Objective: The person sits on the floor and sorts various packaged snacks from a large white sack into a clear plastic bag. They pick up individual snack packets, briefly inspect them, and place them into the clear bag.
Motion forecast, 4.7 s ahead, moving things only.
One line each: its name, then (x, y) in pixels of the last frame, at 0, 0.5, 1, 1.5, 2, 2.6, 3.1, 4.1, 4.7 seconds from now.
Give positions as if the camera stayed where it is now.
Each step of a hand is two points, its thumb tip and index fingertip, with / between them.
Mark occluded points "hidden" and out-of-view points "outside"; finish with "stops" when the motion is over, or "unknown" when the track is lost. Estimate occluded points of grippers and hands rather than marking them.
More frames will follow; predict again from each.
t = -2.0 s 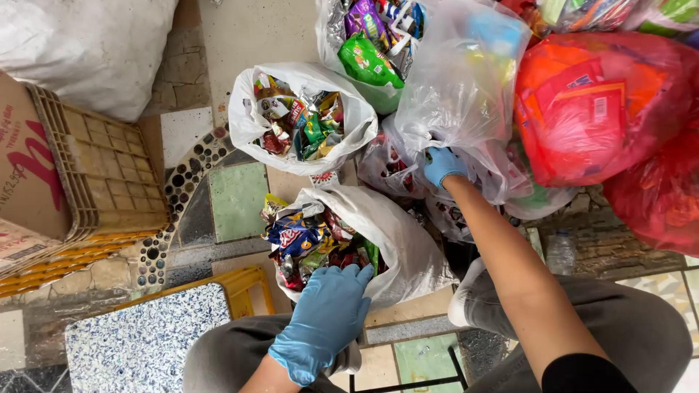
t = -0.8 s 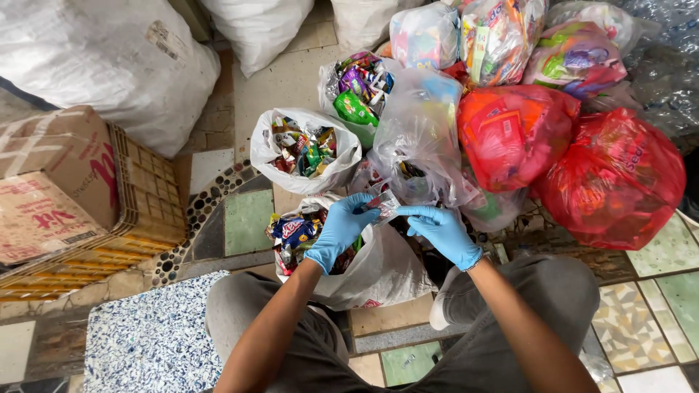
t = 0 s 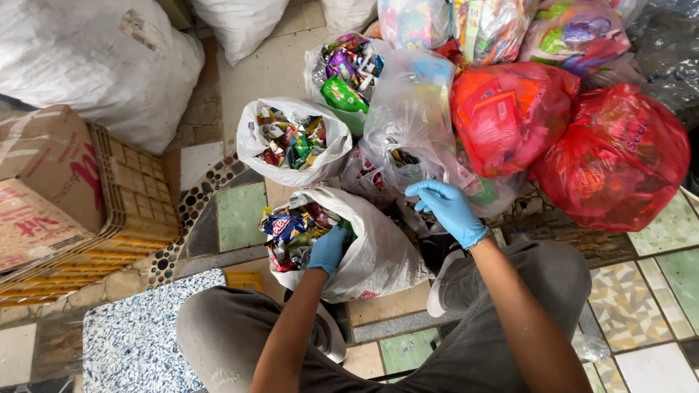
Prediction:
dark brown snack wrapper: hidden hidden hidden hidden hidden (408, 180) (386, 210) (333, 228) (342, 231)
left hand: (342, 243)/(344, 236) (337, 253)/(335, 255) (336, 254)/(339, 251) (345, 264)/(349, 248) (345, 262)/(351, 244) (366, 237)/(369, 208) (377, 226)/(378, 219) (346, 264)/(354, 249) (367, 236)/(364, 228)
right hand: (419, 190)/(408, 186) (440, 177)/(428, 174) (433, 174)/(424, 169) (414, 175)/(410, 175) (399, 170)/(399, 162) (431, 174)/(430, 167) (416, 198)/(427, 184) (431, 184)/(424, 176) (422, 176)/(415, 171)

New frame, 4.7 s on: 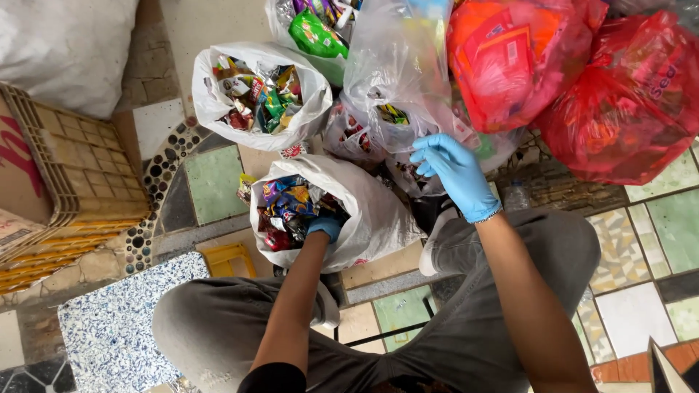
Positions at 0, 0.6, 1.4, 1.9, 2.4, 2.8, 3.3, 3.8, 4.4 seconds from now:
green, yellow and blue snack packet: hidden hidden hidden hidden hidden (398, 121) (367, 193) (337, 206) (307, 194)
left hand: (358, 205)/(354, 195) (325, 230)/(318, 228) (341, 260)/(340, 252) (349, 273)/(351, 247) (344, 273)/(347, 243) (345, 263)/(345, 227) (378, 222)/(352, 183) (338, 204)/(326, 194) (309, 206)/(314, 205)
right hand: (424, 149)/(415, 143) (440, 156)/(428, 156) (428, 141)/(421, 141) (402, 130)/(397, 133) (400, 133)/(402, 132) (411, 114)/(410, 121) (392, 185)/(390, 174) (381, 195)/(369, 194) (428, 156)/(414, 158)

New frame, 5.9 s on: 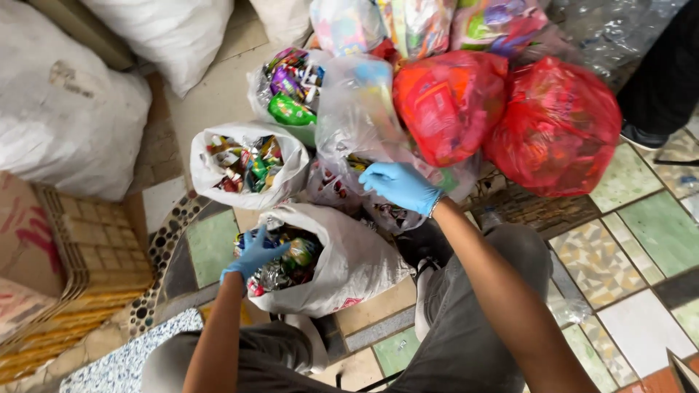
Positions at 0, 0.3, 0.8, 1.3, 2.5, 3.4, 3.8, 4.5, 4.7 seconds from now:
small silver wrapper: hidden hidden hidden hidden hidden (338, 205) (299, 233) hidden hidden
left hand: (295, 247)/(266, 226) (325, 258)/(311, 237) (322, 248)/(301, 242) (309, 267)/(306, 240) (322, 247)/(328, 231) (339, 212)/(336, 208) (304, 240)/(302, 241) (315, 245)/(319, 230) (315, 251)/(315, 238)
right hand: (368, 177)/(363, 181) (367, 179)/(361, 182) (370, 187)/(369, 189) (387, 175)/(384, 179) (392, 208)/(390, 209) (345, 207)/(342, 196) (373, 178)/(365, 175) (395, 206)/(396, 206) (387, 204)/(386, 198)

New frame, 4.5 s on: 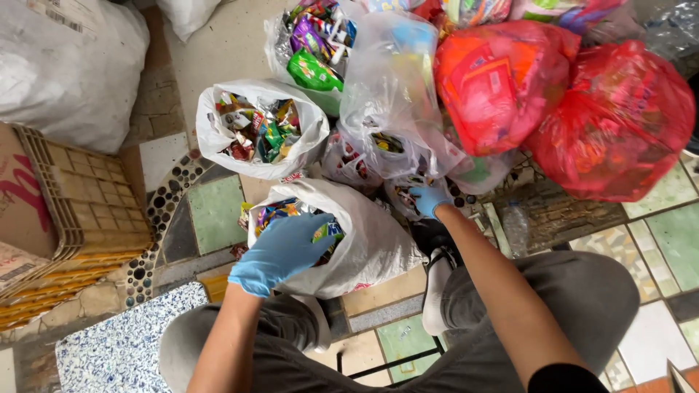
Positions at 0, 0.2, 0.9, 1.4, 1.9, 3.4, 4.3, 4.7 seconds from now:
small white and dark wrapper: hidden hidden hidden (414, 193) (371, 200) hidden hidden hidden
left hand: (335, 238)/(339, 220) (331, 242)/(332, 225) (334, 239)/(332, 218) (340, 233)/(339, 215) (384, 210)/(378, 180) (329, 205)/(336, 200) (322, 202)/(321, 197) (314, 198)/(317, 180)
right hand: (414, 191)/(413, 190) (404, 188)/(403, 180) (401, 180)/(403, 189) (417, 193)/(420, 194) (379, 213)/(373, 205) (418, 169)/(414, 169) (381, 154)/(381, 154) (393, 144)/(396, 146)

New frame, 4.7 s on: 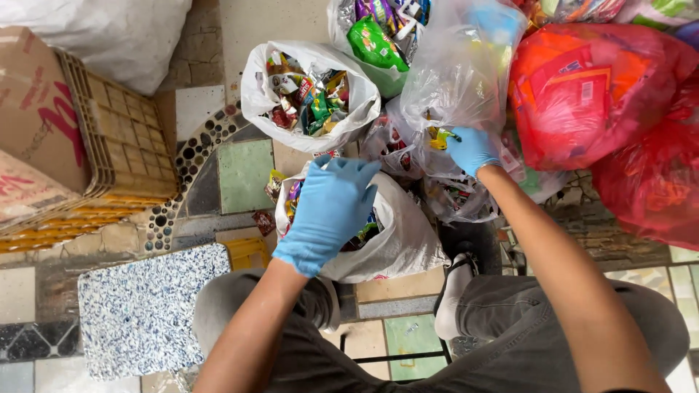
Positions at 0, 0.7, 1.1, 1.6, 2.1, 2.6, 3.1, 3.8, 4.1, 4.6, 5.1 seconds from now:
yellow and green snack wrapper: (439, 138) (410, 169) (350, 232) hidden hidden hidden hidden hidden hidden hidden hidden
gold and white sachet: hidden hidden hidden hidden hidden hidden hidden (429, 138) (448, 141) (439, 186) hidden
left hand: (371, 189)/(379, 170) (379, 181)/(387, 168) (339, 225)/(339, 225) (339, 232)/(336, 233) (396, 230)/(397, 218) (385, 241)/(377, 228) (380, 243)/(381, 220) (381, 230)/(375, 224) (390, 216)/(385, 202) (432, 191)/(428, 183) (334, 218)/(332, 216)
right hand: (450, 140)/(452, 142) (464, 181)/(449, 178) (481, 173)/(464, 176) (483, 170)/(468, 175) (453, 146)/(452, 152) (441, 148)/(435, 147) (435, 150)/(429, 145) (444, 140)/(443, 149) (466, 140)/(466, 146) (463, 187)/(459, 183) (480, 184)/(466, 186)

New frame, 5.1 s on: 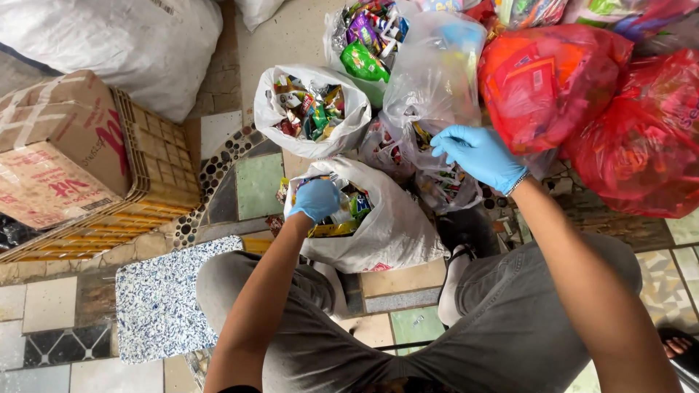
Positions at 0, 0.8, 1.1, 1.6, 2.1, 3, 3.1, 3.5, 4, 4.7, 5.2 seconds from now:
yellow and white snack wrapper: hidden hidden hidden hidden hidden (430, 139) (430, 132) (428, 156) (357, 202) (351, 218) (348, 227)
left hand: (335, 200)/(334, 200) (351, 233)/(350, 235) (354, 210)/(353, 205) (372, 209)/(374, 201) (361, 207)/(362, 199) (362, 204)/(361, 203) (363, 203)/(363, 196) (375, 172)/(370, 148) (359, 181)/(359, 177) (359, 227)/(356, 230) (335, 217)/(335, 218)
right hand: (444, 141)/(434, 146) (446, 144)/(439, 148) (445, 141)/(439, 146) (432, 146)/(430, 149) (423, 147)/(423, 151) (437, 135)/(438, 142) (434, 132)/(436, 139) (428, 149)/(422, 147) (426, 170)/(418, 162) (473, 151)/(471, 146) (660, 333)/(622, 303)

